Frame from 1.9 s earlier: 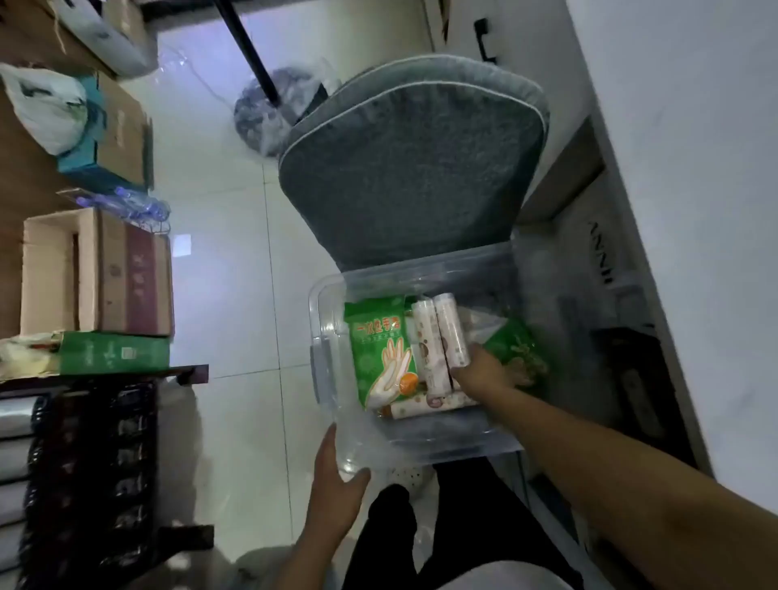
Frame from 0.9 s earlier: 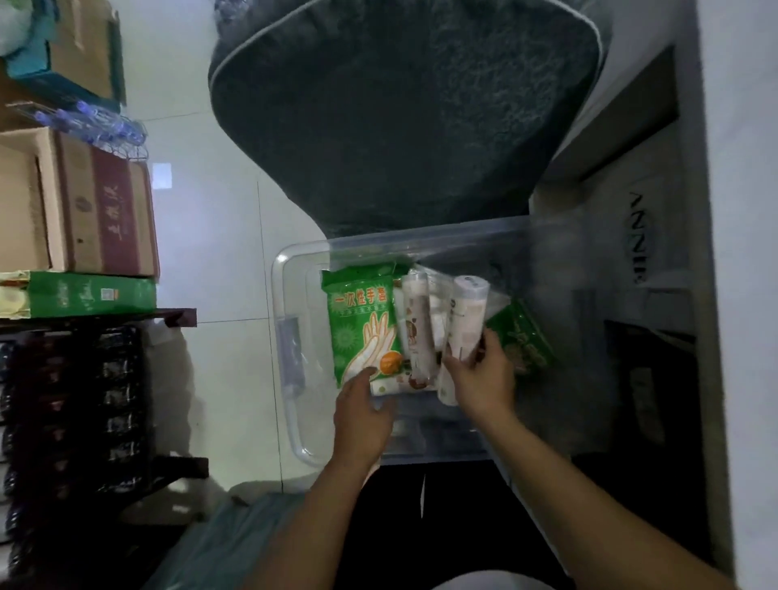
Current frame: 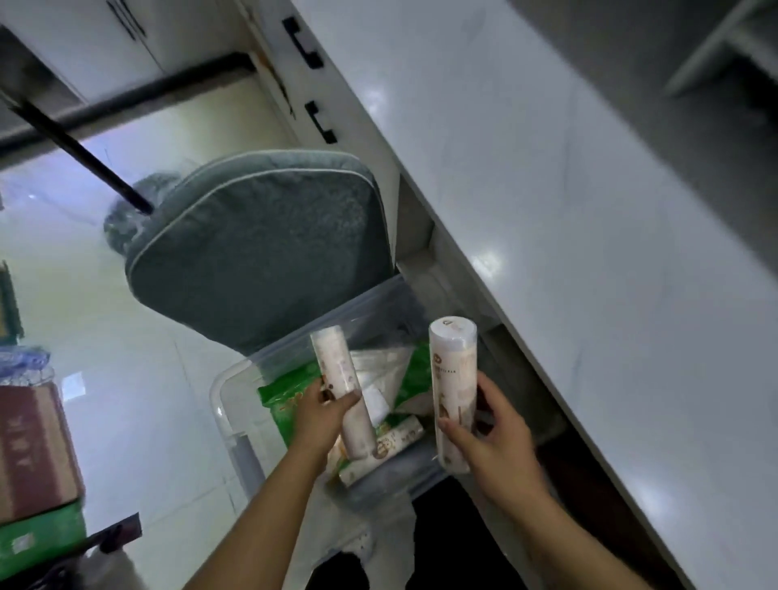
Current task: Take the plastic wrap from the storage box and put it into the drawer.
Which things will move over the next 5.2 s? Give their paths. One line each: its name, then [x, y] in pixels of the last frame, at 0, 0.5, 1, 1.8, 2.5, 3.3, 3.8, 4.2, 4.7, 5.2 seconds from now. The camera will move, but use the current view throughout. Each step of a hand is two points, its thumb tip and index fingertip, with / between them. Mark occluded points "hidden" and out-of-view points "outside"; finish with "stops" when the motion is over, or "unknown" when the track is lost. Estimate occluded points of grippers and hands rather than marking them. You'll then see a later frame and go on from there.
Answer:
white printed plastic wrap roll: [455, 393] outside hidden hidden hidden outside outside outside stops
white printed plastic wrap roll: [343, 392] [464, 542] hidden hidden hidden hidden hidden hidden hidden hidden
left hand: [361, 394]/[345, 378] outside/[474, 472] unknown
right hand: [439, 427]/[455, 372] outside unknown

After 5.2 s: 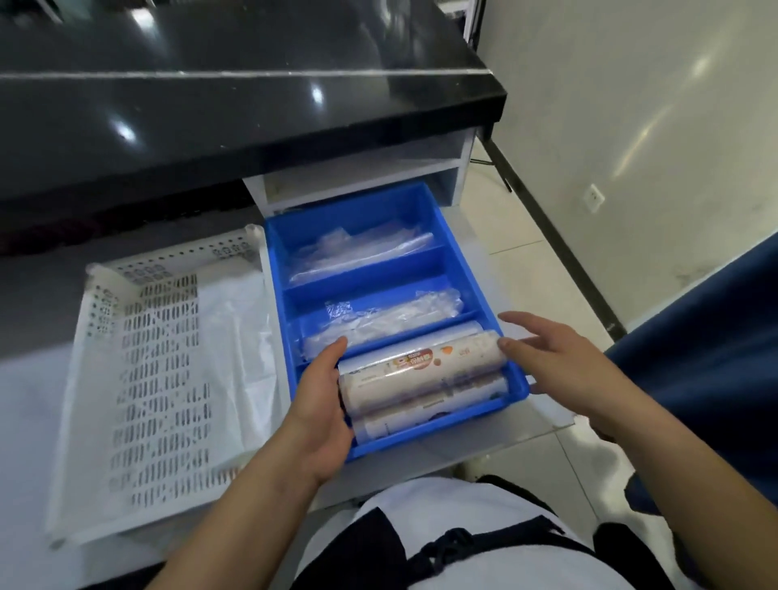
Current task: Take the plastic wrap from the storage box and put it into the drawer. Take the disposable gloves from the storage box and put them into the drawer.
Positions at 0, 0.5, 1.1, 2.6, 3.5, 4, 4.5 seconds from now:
left hand: [350, 338]/[380, 349] [367, 351]/[341, 323] outside outside outside outside outside
right hand: [499, 337]/[496, 311] [487, 355]/[467, 296] outside outside outside outside outside

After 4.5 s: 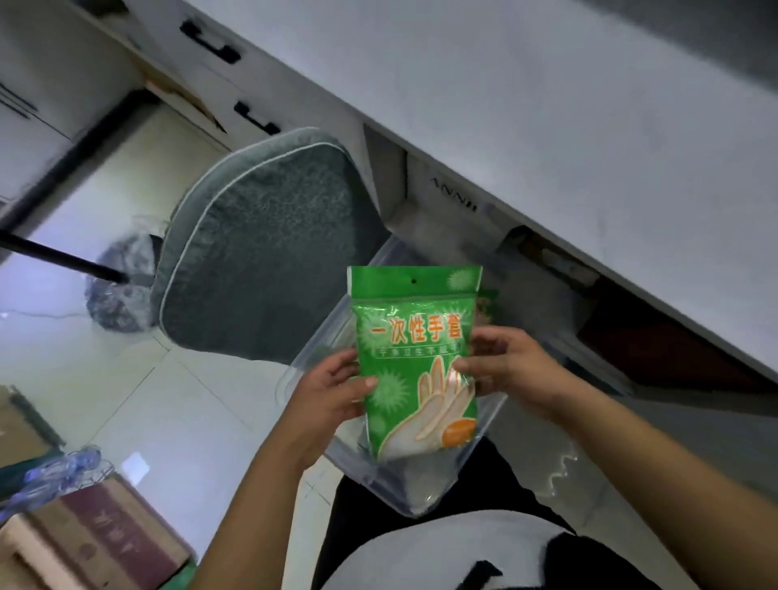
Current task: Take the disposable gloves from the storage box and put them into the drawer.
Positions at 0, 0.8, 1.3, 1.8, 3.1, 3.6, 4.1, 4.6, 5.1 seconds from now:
green disposable gloves pack: [416, 360] [709, 233] [749, 216] [754, 211] [754, 211] [754, 211] [754, 211] [754, 211] [749, 221]
green disposable gloves pack: [486, 307] [486, 307] [486, 307] [486, 307] [483, 370] [559, 429] [695, 345] [701, 221] [695, 234]
left hand: [380, 387]/[371, 357] [659, 256]/[667, 185] [679, 292]/[699, 225] [435, 351]/[424, 332] [471, 391]/[479, 384] outside/[567, 500] [758, 427]/[714, 348] [727, 208]/[723, 171] [744, 210]/[721, 191]
right hand: [454, 368]/[446, 350] [759, 286]/outside [732, 274]/[751, 237] [509, 409]/[521, 368] [560, 329]/[557, 293] outside/[754, 390] outside outside outside

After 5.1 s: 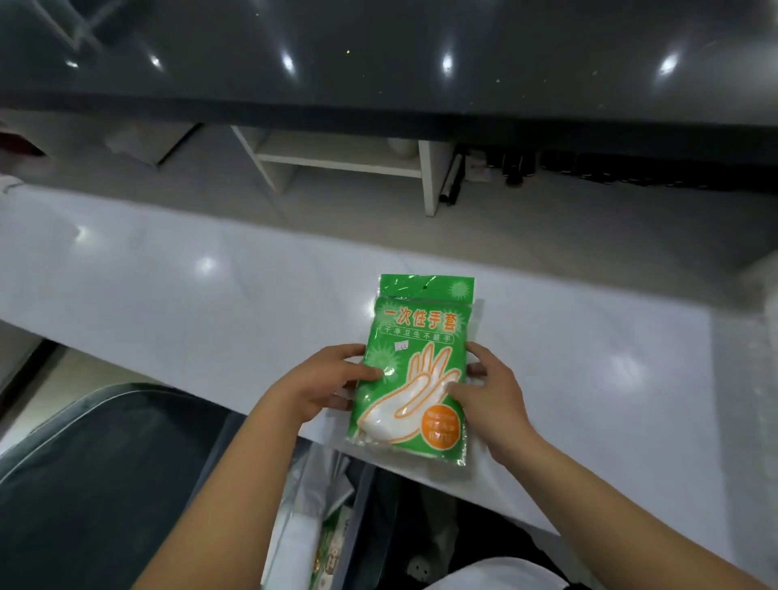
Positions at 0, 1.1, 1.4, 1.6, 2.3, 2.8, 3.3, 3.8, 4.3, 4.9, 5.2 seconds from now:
green disposable gloves pack: [417, 365] outside hidden hidden outside outside outside outside outside outside outside
green disposable gloves pack: [416, 369] outside outside outside outside outside outside outside outside outside outside
left hand: [381, 376]/[382, 353] outside outside outside outside outside outside outside outside outside outside

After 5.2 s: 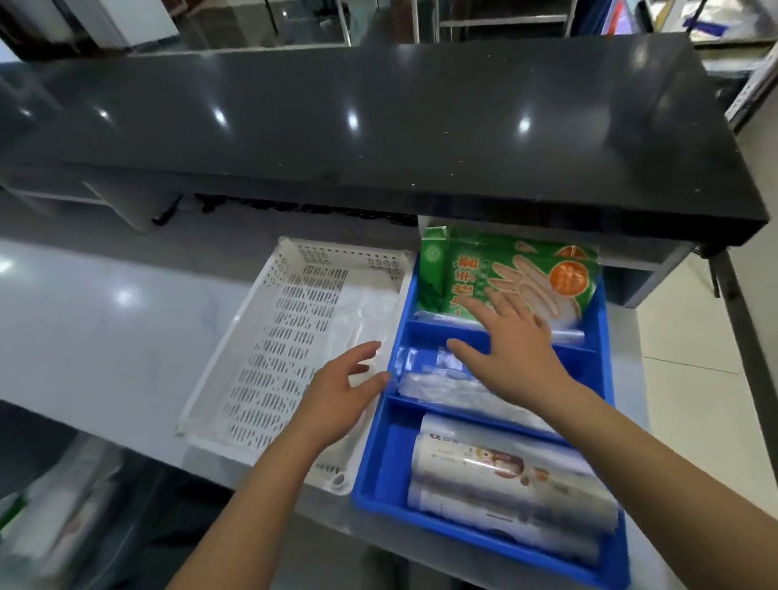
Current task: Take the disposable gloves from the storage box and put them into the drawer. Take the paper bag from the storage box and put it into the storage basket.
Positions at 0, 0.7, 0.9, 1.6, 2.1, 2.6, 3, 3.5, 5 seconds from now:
banded bundle of white bags: hidden [73, 476] [73, 476] [73, 476] [73, 476] [63, 484] outside outside [16, 500]
left hand: [388, 369]/[382, 337] outside outside outside [28, 527]/[22, 514] [29, 517]/[45, 502] outside outside outside/[11, 515]
right hand: [452, 335]/[464, 287] outside outside outside/[8, 490] [5, 520]/[49, 486] [16, 523]/[47, 484] outside outside [3, 496]/[28, 477]

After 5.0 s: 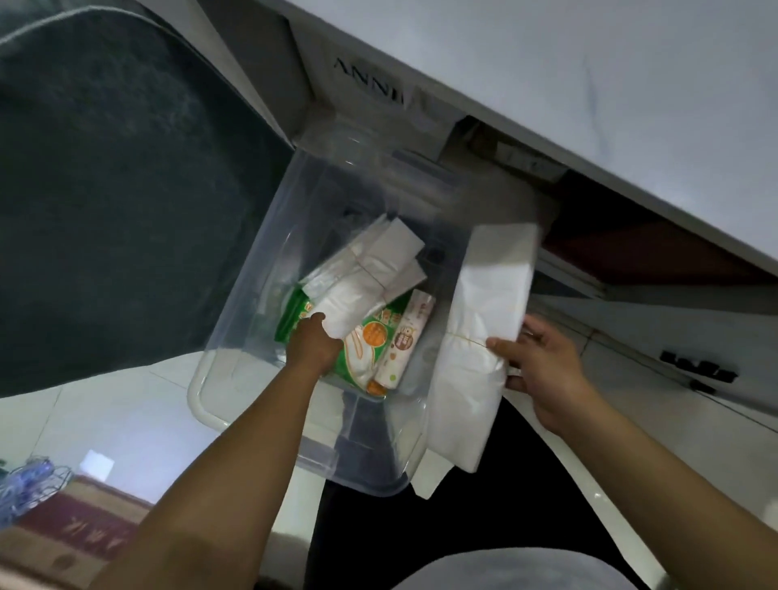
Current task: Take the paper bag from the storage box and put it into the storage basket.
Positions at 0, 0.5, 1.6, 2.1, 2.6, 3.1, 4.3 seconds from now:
banded bundle of white bags: [481, 344] [491, 347] [524, 374] outside outside outside outside
banded bundle of white bags: [365, 277] [363, 277] [409, 439] outside outside outside outside
left hand: [342, 343]/[325, 319] [371, 298]/[356, 269] [389, 415]/[358, 379] outside/[534, 554] outside outside outside
right hand: [487, 343]/[491, 315] [496, 346]/[501, 320] [544, 388]/[545, 347] outside outside outside outside

